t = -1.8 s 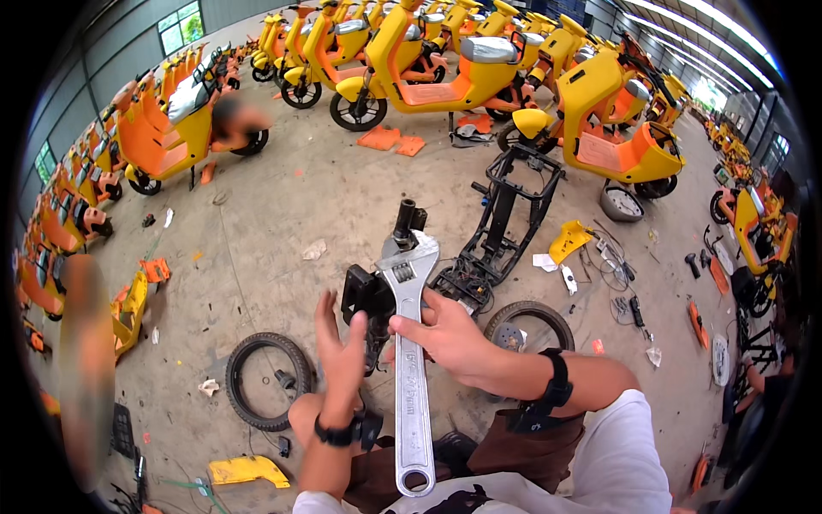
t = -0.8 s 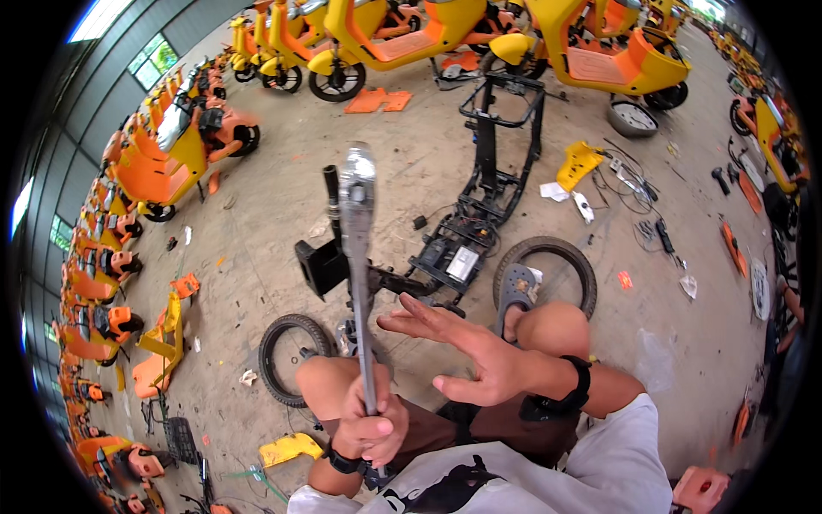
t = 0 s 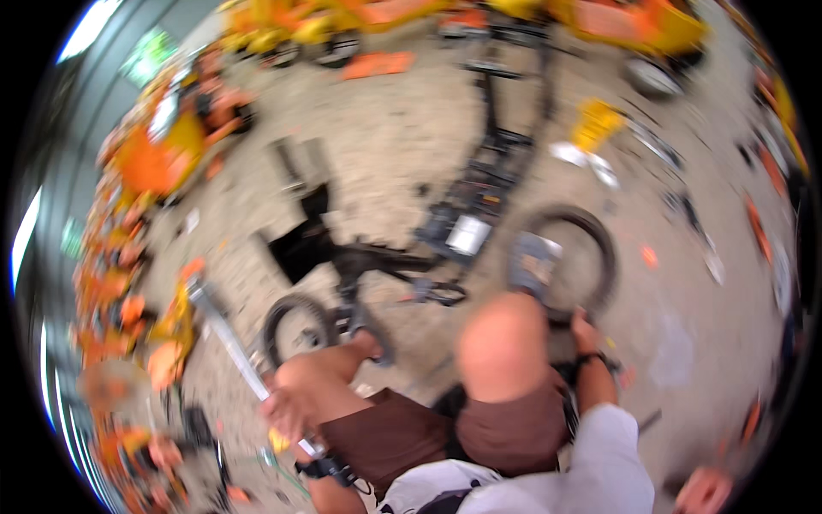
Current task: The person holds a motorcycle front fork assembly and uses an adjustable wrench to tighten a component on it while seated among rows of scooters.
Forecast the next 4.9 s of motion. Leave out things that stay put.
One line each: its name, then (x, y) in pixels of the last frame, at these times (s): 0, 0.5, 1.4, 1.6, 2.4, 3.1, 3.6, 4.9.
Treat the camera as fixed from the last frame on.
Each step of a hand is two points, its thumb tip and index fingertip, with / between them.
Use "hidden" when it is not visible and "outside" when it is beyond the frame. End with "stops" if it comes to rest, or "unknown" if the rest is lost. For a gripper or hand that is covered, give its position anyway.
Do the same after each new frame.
large silver adjustable wrench: (242, 360) (255, 371) (258, 373) (257, 374) (247, 373) (248, 373) (364, 324) (452, 267)
left hand: (266, 399)/(270, 401) (287, 409)/(290, 395) (279, 420)/(282, 407) (277, 421)/(281, 409) (276, 418)/(279, 409) (306, 412)/(294, 408) (408, 388)/(397, 368) (462, 412)/(450, 395)
right hand: (578, 311)/(585, 324) (568, 321)/(582, 327) (566, 341)/(578, 331) (561, 344)/(572, 331) (574, 304)/(577, 288) (378, 310)/(388, 331) (347, 295)/(340, 322) (400, 326)/(423, 334)

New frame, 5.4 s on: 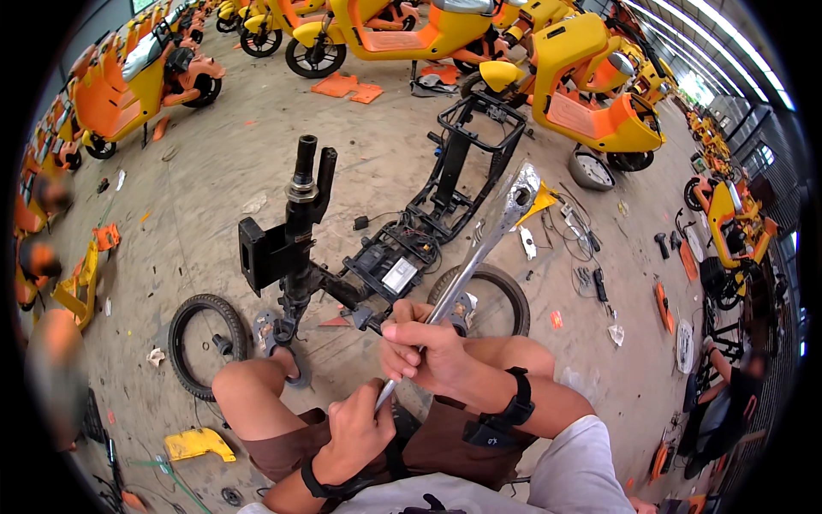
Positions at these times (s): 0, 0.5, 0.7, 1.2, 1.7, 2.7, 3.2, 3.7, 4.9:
large silver adjustable wrench: (462, 279) (437, 298) (420, 280) (374, 314) (378, 310) (337, 319) (223, 307) (215, 355) (387, 299)
left hand: (389, 394)/(381, 387) (420, 437)/(419, 425) (416, 392)/(410, 381) (424, 428)/(425, 411) (234, 244)/(236, 236) (247, 240)/(253, 238) (266, 238)/(263, 235) (242, 248)/(243, 236) (257, 244)/(256, 232)
right hand: (390, 326)/(419, 337) (383, 354)/(389, 338) (380, 328)/(395, 315) (361, 317)/(349, 317) (366, 316)/(348, 298) (316, 314)/(307, 302) (211, 274)/(213, 269) (195, 349)/(195, 327) (379, 302)/(375, 317)

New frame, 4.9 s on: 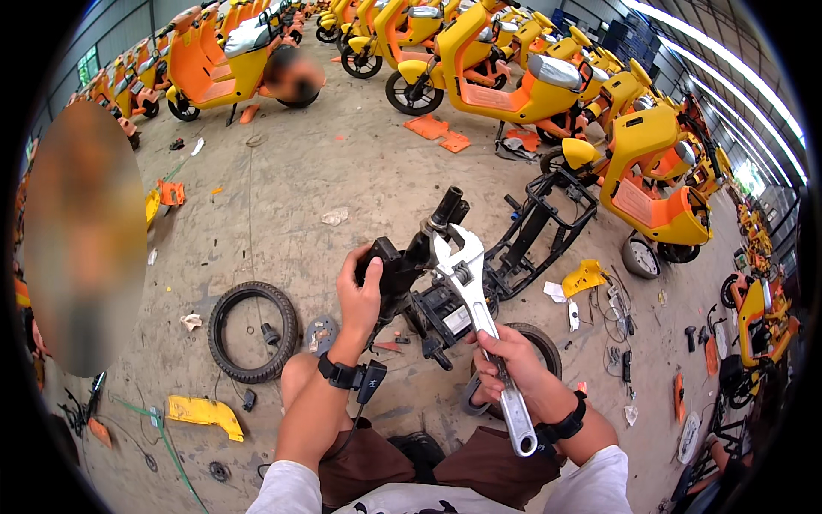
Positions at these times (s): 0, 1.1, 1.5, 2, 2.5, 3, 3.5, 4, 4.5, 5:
large silver adjustable wrench: (487, 332) (372, 328) (308, 262) (486, 353) (489, 324) (469, 329) (371, 315) (374, 330) (517, 306) (532, 282)
black scooter frame with front fork assembly: (405, 270) (408, 275) (387, 271) (407, 268) (407, 268) (410, 277) (411, 272) (398, 268) (405, 270) (408, 266)
left hand: (377, 259)/(374, 249) (380, 259)/(378, 249) (356, 261)/(354, 250) (372, 257)/(371, 244) (365, 262)/(362, 248) (352, 258)/(354, 247) (371, 258)/(363, 243) (366, 261)/(360, 247) (378, 262)/(374, 250) (377, 265)/(373, 251)
right hand: (482, 332)/(471, 344) (379, 281)/(367, 296) (309, 237)/(303, 241) (481, 342)/(468, 355) (483, 321)/(471, 336) (457, 321)/(449, 335) (365, 290)/(363, 274) (376, 296)/(364, 291) (503, 317)/(505, 310) (514, 296)/(526, 265)

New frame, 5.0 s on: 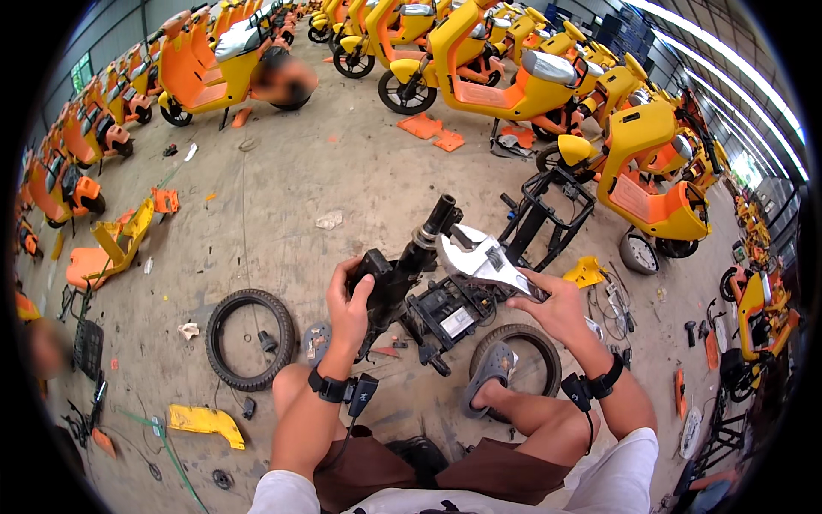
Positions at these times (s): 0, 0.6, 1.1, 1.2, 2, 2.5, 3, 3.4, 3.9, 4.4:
large silver adjustable wrench: (529, 289) (521, 277) (505, 292) (503, 300) (515, 324) (519, 298) (515, 274) (503, 309) (500, 344) (516, 284)
right hand: (511, 303)/(522, 271) (506, 298)/(516, 262) (491, 310)/(508, 277) (487, 316)/(507, 290) (510, 344)/(510, 300) (503, 307)/(508, 281) (501, 283)/(504, 260) (472, 306)/(493, 298) (487, 355)/(483, 315) (505, 294)/(506, 270)

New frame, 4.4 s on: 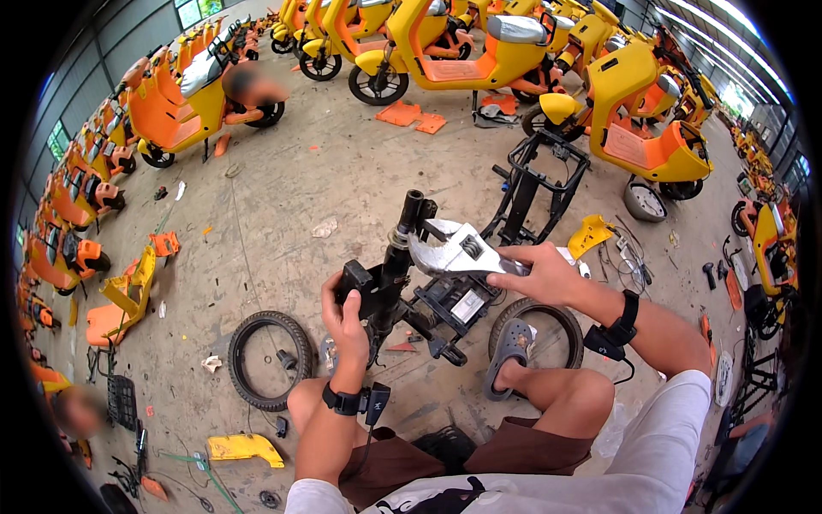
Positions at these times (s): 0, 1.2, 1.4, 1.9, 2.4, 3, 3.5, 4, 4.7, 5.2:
large silver adjustable wrench: (507, 267) (461, 329) (405, 352) (488, 324) (520, 299) (523, 297) (521, 298) (518, 301) (509, 304) (508, 309)
left hand: (352, 290)/(346, 272) (356, 291)/(347, 273) (359, 284)/(354, 267) (385, 312)/(367, 294) (376, 273)/(346, 260) (398, 237)/(367, 213) (399, 236)/(383, 212) (402, 238)/(381, 204) stops
right hand: (496, 280)/(495, 253) (428, 330)/(453, 319) (378, 325)/(394, 324) (470, 333)/(477, 295) (506, 310)/(502, 268) (518, 303)/(501, 259) (515, 309)/(500, 266) (510, 313)/(494, 270) (503, 316)/(488, 279) (499, 318)/(484, 282)

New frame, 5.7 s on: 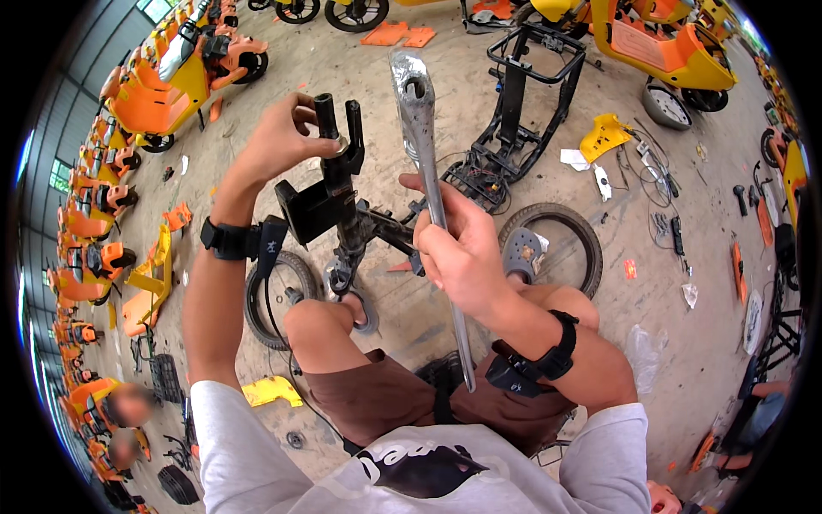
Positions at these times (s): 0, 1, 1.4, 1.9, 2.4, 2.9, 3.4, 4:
large silver adjustable wrench: (437, 218) (403, 233) (414, 237) (459, 218) (484, 225) (432, 245) (442, 217) (402, 242)
black scooter frame with front fork assembly: (338, 204) (338, 204) (338, 204) (338, 204) (338, 204) (320, 197) (312, 192) (316, 189)
left hand: (335, 142)/(316, 111) (299, 129)/(301, 92) (304, 130)/(306, 99) (274, 124)/(258, 94) (245, 198)/(252, 184) (300, 203)/(305, 202) (313, 205)/(302, 199) (329, 204)/(303, 202)
right hand: (422, 232)/(406, 187) (387, 220)/(383, 192) (397, 222)/(390, 193) (442, 237)/(424, 191) (471, 240)/(452, 194) (418, 252)/(415, 212) (422, 226)/(418, 187) (361, 246)/(387, 228)

